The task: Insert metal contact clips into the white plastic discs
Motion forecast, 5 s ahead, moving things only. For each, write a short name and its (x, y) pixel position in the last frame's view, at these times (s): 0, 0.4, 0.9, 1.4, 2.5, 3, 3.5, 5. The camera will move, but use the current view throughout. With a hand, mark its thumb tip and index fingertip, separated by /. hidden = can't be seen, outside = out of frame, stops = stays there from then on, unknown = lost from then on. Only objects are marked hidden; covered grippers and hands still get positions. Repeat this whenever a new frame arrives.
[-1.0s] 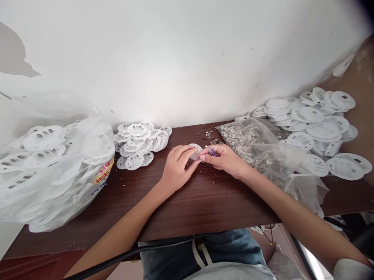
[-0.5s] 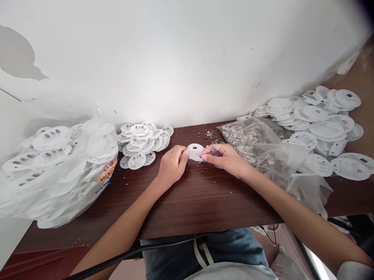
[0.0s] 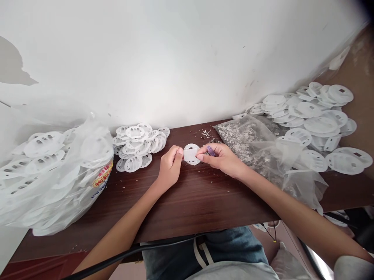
purple-handled screwdriver: (211, 152) (213, 148) (215, 147) (213, 150) (210, 153) (211, 154) (210, 155) (206, 158)
white slotted plastic disc: (192, 154) (192, 151) (189, 153) (194, 161) (196, 162) (193, 156) (194, 159) (190, 159)
left hand: (181, 149)/(182, 159) (179, 145)/(177, 144) (191, 158)/(193, 143) (187, 151)/(199, 152) (188, 152)/(199, 151) (195, 156)/(197, 153) (196, 159)/(197, 152) (199, 162)/(195, 160)
right hand: (197, 157)/(198, 158) (199, 150)/(200, 153) (202, 148)/(202, 150) (199, 152)/(199, 152) (198, 153)/(197, 154) (199, 152)/(199, 153) (199, 158)/(202, 157) (195, 161)/(198, 160)

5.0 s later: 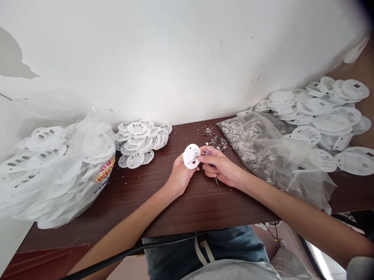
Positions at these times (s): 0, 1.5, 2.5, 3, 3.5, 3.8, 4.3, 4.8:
purple-handled screwdriver: (209, 156) (201, 157) (200, 159) (200, 155) (200, 155) (200, 157) (198, 157) (199, 161)
white slotted plastic disc: (192, 156) (189, 152) (192, 154) (190, 153) (191, 154) (192, 154) (185, 150) (169, 141)
left hand: (201, 159)/(197, 158) (197, 156)/(188, 145) (195, 157)/(194, 151) (195, 156)/(192, 148) (195, 158)/(193, 149) (196, 157)/(193, 149) (190, 149)/(182, 144) (174, 136)/(165, 133)

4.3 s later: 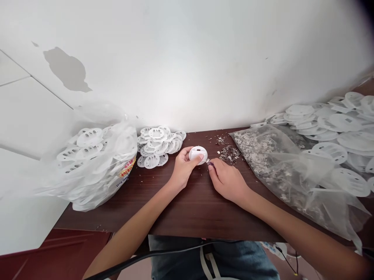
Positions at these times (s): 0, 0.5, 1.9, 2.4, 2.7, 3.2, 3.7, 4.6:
purple-handled screwdriver: (210, 163) (210, 167) (205, 180) (203, 181) hidden hidden hidden (216, 163)
white slotted plastic disc: (198, 155) (184, 146) (160, 131) (160, 131) (160, 131) (160, 131) (160, 131) hidden
white slotted plastic disc: hidden hidden hidden hidden hidden hidden (294, 128) (195, 151)
left hand: (203, 155)/(196, 149) (189, 141)/(181, 139) unknown
right hand: (211, 166)/(210, 167) (209, 168)/(209, 169) (199, 180)/(206, 182) (199, 179)/(206, 179) unknown

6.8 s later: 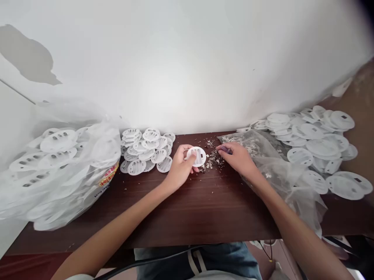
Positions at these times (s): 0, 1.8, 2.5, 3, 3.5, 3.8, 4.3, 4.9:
purple-handled screwdriver: (225, 149) (214, 141) (217, 133) (220, 142) (221, 146) (220, 147) (215, 149) (220, 142)
white slotted plastic disc: (196, 156) (209, 172) (211, 172) (211, 173) (210, 170) (210, 170) (205, 170) (211, 178)
left hand: (196, 151)/(193, 149) (209, 173)/(210, 164) (210, 174)/(210, 164) (210, 175)/(210, 165) (209, 172)/(208, 160) (209, 171)/(207, 159) (204, 174)/(206, 162) (208, 179)/(215, 173)
right hand: (220, 150)/(216, 149) (214, 145)/(212, 147) (216, 136)/(216, 139) (219, 144)/(219, 145) (217, 149)/(218, 149) (211, 153)/(209, 147) (210, 153)/(207, 149) (215, 142)/(213, 141)

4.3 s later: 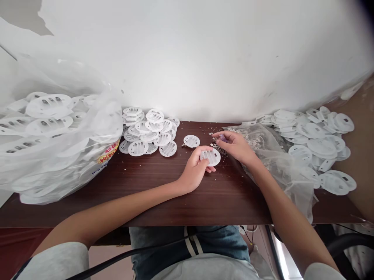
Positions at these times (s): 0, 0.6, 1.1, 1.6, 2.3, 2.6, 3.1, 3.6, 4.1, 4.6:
purple-handled screwdriver: (222, 138) (227, 131) (227, 145) (228, 141) (220, 150) (221, 150) (219, 147) (223, 136) (221, 140) (220, 142)
white slotted plastic disc: (210, 157) (216, 165) (217, 166) (215, 162) (214, 161) (214, 161) (212, 159) (214, 147) (211, 150) (209, 151)
left hand: (209, 160)/(212, 149) (213, 166)/(220, 160) (213, 166)/(221, 161) (214, 163)/(215, 153) (214, 160)/(206, 142) (214, 160)/(207, 143) (212, 157)/(206, 141) (204, 149)/(212, 138) (203, 149)/(209, 150) (206, 150)/(207, 151)
right hand: (216, 141)/(213, 137) (222, 131)/(219, 130) (223, 149)/(222, 150) (224, 143)/(223, 146) (215, 154)/(211, 155) (215, 154)/(212, 155) (215, 150)/(212, 150) (215, 140)/(214, 142) (211, 144)/(211, 145) (211, 144)/(208, 146)

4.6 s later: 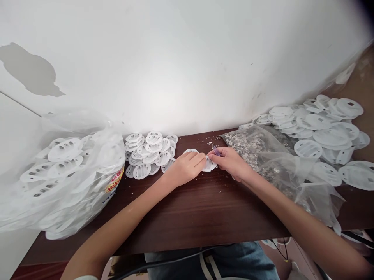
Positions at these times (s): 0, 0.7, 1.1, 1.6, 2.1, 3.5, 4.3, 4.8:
purple-handled screwdriver: (217, 153) (220, 160) (208, 155) (206, 158) (206, 160) (213, 154) (223, 148) (230, 142)
white slotted plastic disc: (209, 163) (206, 161) (190, 149) (192, 151) (194, 154) (202, 158) (157, 132) (155, 134)
left hand: (204, 164)/(207, 164) (203, 164)/(206, 160) (195, 152)/(187, 147) (198, 154)/(190, 149) (201, 158)/(192, 154) (194, 158)/(200, 156) (167, 137)/(159, 125) (172, 138)/(165, 127)
right hand: (209, 157)/(207, 159) (209, 149)/(209, 155) (204, 157)/(205, 157) (204, 159)/(205, 161) (206, 162)/(208, 164) (205, 154)/(211, 160) (213, 147)/(214, 148) (223, 141)/(223, 142)

